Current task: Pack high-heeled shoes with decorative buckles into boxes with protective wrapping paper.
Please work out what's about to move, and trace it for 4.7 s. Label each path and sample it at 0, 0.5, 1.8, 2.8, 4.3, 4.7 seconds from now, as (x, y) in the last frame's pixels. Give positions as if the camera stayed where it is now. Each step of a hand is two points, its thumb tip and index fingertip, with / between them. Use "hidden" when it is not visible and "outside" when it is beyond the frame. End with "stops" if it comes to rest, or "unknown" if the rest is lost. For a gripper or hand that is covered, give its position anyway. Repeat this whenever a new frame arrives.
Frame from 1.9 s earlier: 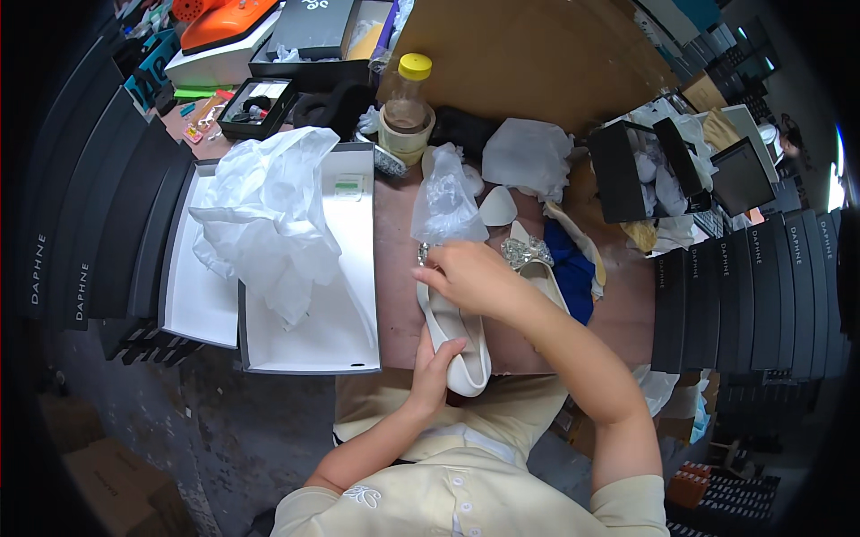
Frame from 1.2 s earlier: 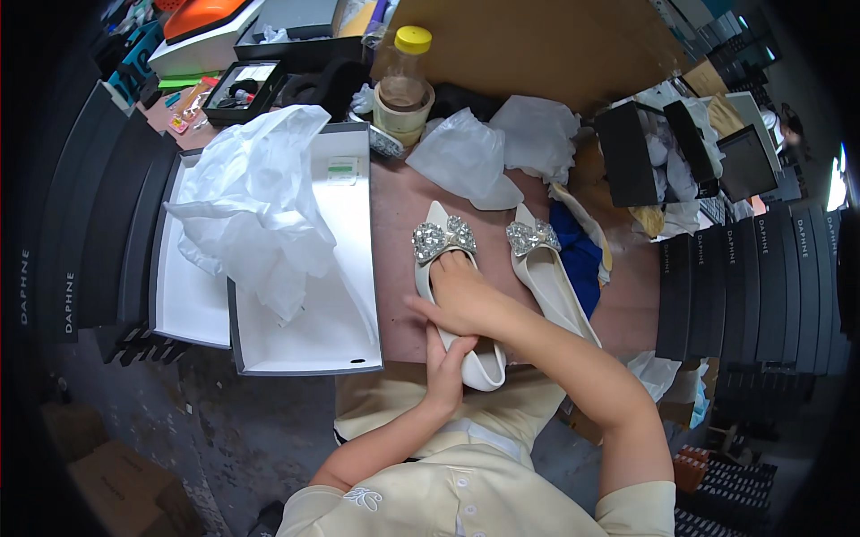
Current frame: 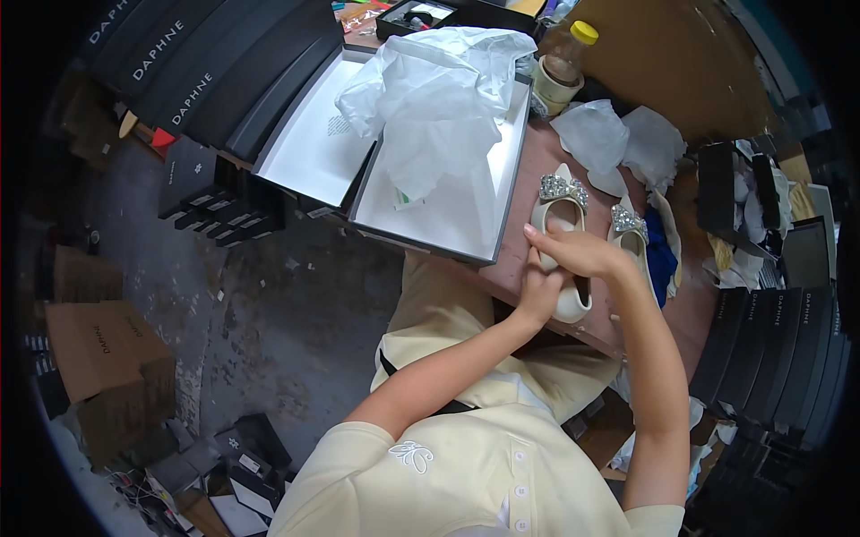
white high-heeled shoe with rhinestone bow: (562, 242) (556, 278) (555, 355) (538, 348) (518, 263) (538, 249)
white high-heeled shoe with rhinestone bow: (630, 248) (630, 248) (630, 248) (630, 248) (731, 310) (697, 297)
left hand: (567, 261)/(558, 240) (549, 337)/(530, 271) (503, 325)/(557, 381) (472, 344)/(531, 394) (513, 326)/(518, 274) (525, 321)/(522, 268)
right hand: (526, 232)/(553, 240) (653, 331)/(687, 310) (631, 330)/(662, 318) (625, 312)/(650, 292) (688, 412)/(701, 381) (670, 372)/(652, 335)

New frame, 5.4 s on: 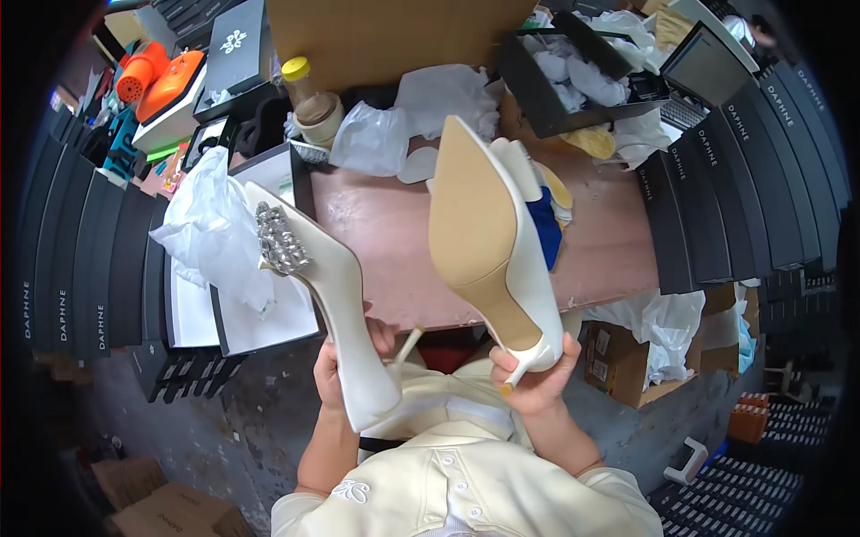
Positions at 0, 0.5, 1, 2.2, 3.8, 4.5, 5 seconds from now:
white high-heeled shoe with rhinestone bow: (329, 302) (332, 323) (347, 330) (376, 290) (375, 250) stops
white high-heeled shoe with rhinestone bow: (492, 248) (472, 267) (473, 294) (506, 266) (464, 241) stops
translucent white wrapping sheet: (370, 140) (370, 140) (370, 140) (370, 140) (370, 140) (378, 144) (238, 75)
white teardrop toe insert: (419, 165) (419, 165) (419, 165) (419, 165) (419, 165) (423, 168) (388, 258)
left hand: (341, 340)/(367, 304) (356, 349)/(384, 387) (373, 366)/(396, 415) (410, 346)/(356, 315) (376, 318)/(347, 275) (366, 142)/(347, 113) (221, 130)/(217, 120)
right hand: (571, 335)/(526, 320) (549, 335)/(491, 329) (557, 349)/(509, 338) (536, 344)/(547, 329) (504, 230)/(501, 201) (439, 176)/(426, 153) (398, 251)/(398, 240)

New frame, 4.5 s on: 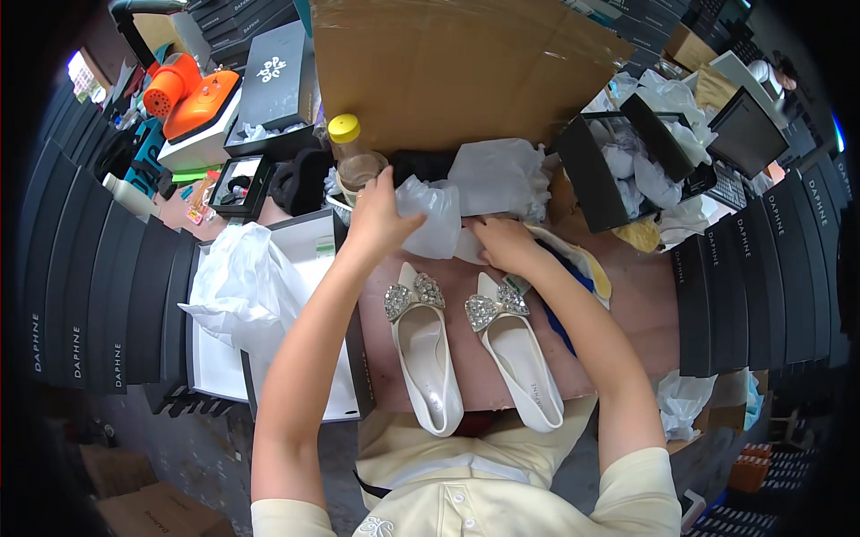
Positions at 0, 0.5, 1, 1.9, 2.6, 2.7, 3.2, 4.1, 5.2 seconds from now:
white high-heeled shoe with rhinestone bow: (423, 352) (423, 352) (423, 352) (423, 352) (423, 352) (423, 352) (423, 352) (423, 352) (512, 504)
translucent white wrapping sheet: (427, 217) (288, 155) (321, 302) (398, 312) (338, 296) (339, 302) (378, 327) (423, 376) (396, 300)
white teardrop toe insert: (470, 246) (436, 353) hidden hidden hidden hidden hidden hidden (482, 490)
white teardrop toe insert: hidden (414, 220) (414, 220) (520, 332) (508, 336) (505, 336) (518, 328) stops
left hand: (416, 217)/(396, 180) (269, 228)/(264, 215) (389, 411)/(374, 402) (356, 354)/(399, 312) (292, 301)/(296, 269) (308, 302)/(320, 274) (364, 330)/(373, 299) (298, 361)/(290, 333) (405, 311)/(411, 302)
right hand: (483, 252)/(473, 226) (445, 341)/(444, 328) (419, 345)/(420, 339) (558, 334)/(546, 322) (516, 357)/(517, 351) (518, 363)/(518, 356) (450, 384)/(434, 326) (542, 388)/(539, 371) outside

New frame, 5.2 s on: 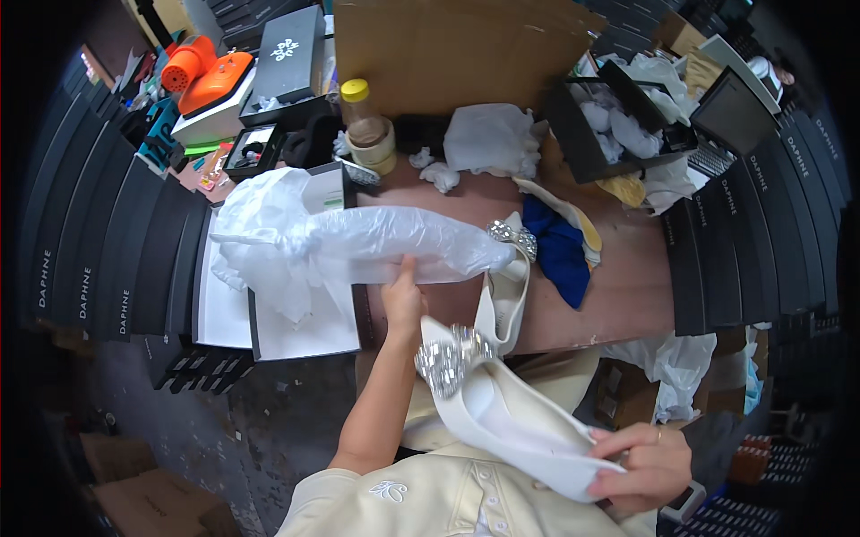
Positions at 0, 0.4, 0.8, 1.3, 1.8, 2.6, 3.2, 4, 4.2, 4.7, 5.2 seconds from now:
white high-heeled shoe with rhinestone bow: (511, 416) (477, 365) (437, 347) (417, 409) (434, 408) (466, 427) (471, 423) (448, 420) (447, 414) (436, 412) (443, 407)
translucent white wrapping sheet: (400, 246) (396, 263) (380, 279) (363, 303) (372, 300) (473, 326) (459, 325) (405, 326) (413, 322) (441, 331) (437, 321)
white teardrop toe insert: (480, 395) (448, 336) (421, 321) (424, 356) (442, 371) hidden hidden hidden hidden hidden hidden
left hand: (408, 253)/(414, 247) (403, 281)/(419, 274) (392, 318)/(406, 291) (396, 360)/(427, 332) (417, 379)/(439, 340) (462, 362)/(469, 331) (464, 356)/(467, 331) (454, 359)/(448, 327) (455, 352)/(453, 327) (431, 367)/(421, 302) (456, 352)/(443, 308)
right hand: (602, 472)/(590, 482) (546, 430)/(546, 438) (488, 436)/(482, 436) (472, 303)/(429, 250) (446, 258)/(430, 247) (559, 359)/(585, 284) (500, 404)/(520, 362) (467, 362)/(462, 300) (472, 396)/(461, 315) (458, 391)/(435, 359) (456, 354)/(433, 319)

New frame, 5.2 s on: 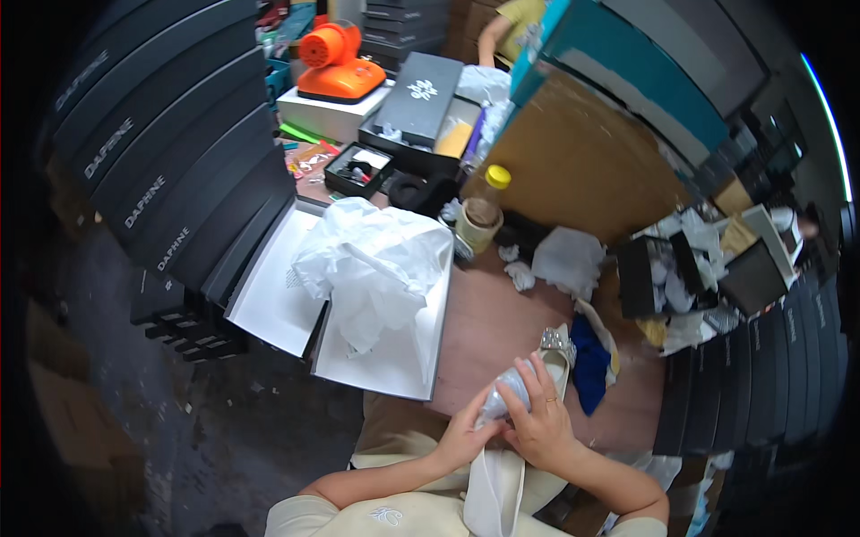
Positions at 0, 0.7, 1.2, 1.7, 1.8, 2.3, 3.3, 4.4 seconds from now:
white high-heeled shoe with rhinestone bow: (497, 463) (468, 343) (453, 355) stops
translucent white wrapping sheet: (508, 395) (467, 302) stops
translucent white wrapping sheet: (568, 260) (568, 260) (567, 255) (626, 260) (613, 347) (555, 418) (517, 348) (491, 326)
left hand: (500, 423)/(496, 384) (492, 427)/(497, 382) (496, 446)/(511, 447) (563, 415)/(554, 359) (568, 394)/(531, 319) (533, 428)/(517, 397) (505, 365)/(514, 353) (510, 357)/(501, 341)
right hand: (508, 424)/(503, 392) (477, 319)/(479, 298) (574, 278)/(571, 247) (639, 289)/(652, 272) (595, 357)/(612, 339) (577, 412)/(614, 400) (572, 415)/(595, 389) (543, 428)/(582, 394)

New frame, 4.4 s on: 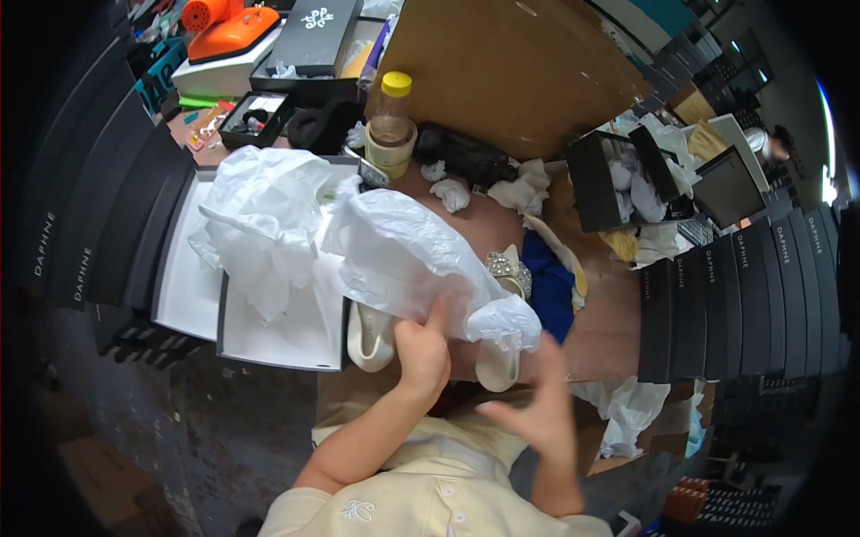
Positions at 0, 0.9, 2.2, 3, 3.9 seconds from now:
white high-heeled shoe with rhinestone bow: (501, 322) (478, 378) (439, 446) (434, 430) (400, 444)
translucent white wrapping sheet: (417, 262) (454, 283) (494, 350) (497, 349) (474, 356)
left hand: (445, 296)/(432, 277) (428, 323)/(445, 317) (462, 406)/(466, 362) (482, 382)/(479, 348) (453, 366)/(451, 349)
right hand: (498, 379)/(540, 330) (475, 435)/(494, 397) (469, 411)/(471, 383) (511, 400)/(532, 358) (491, 396)/(496, 371)

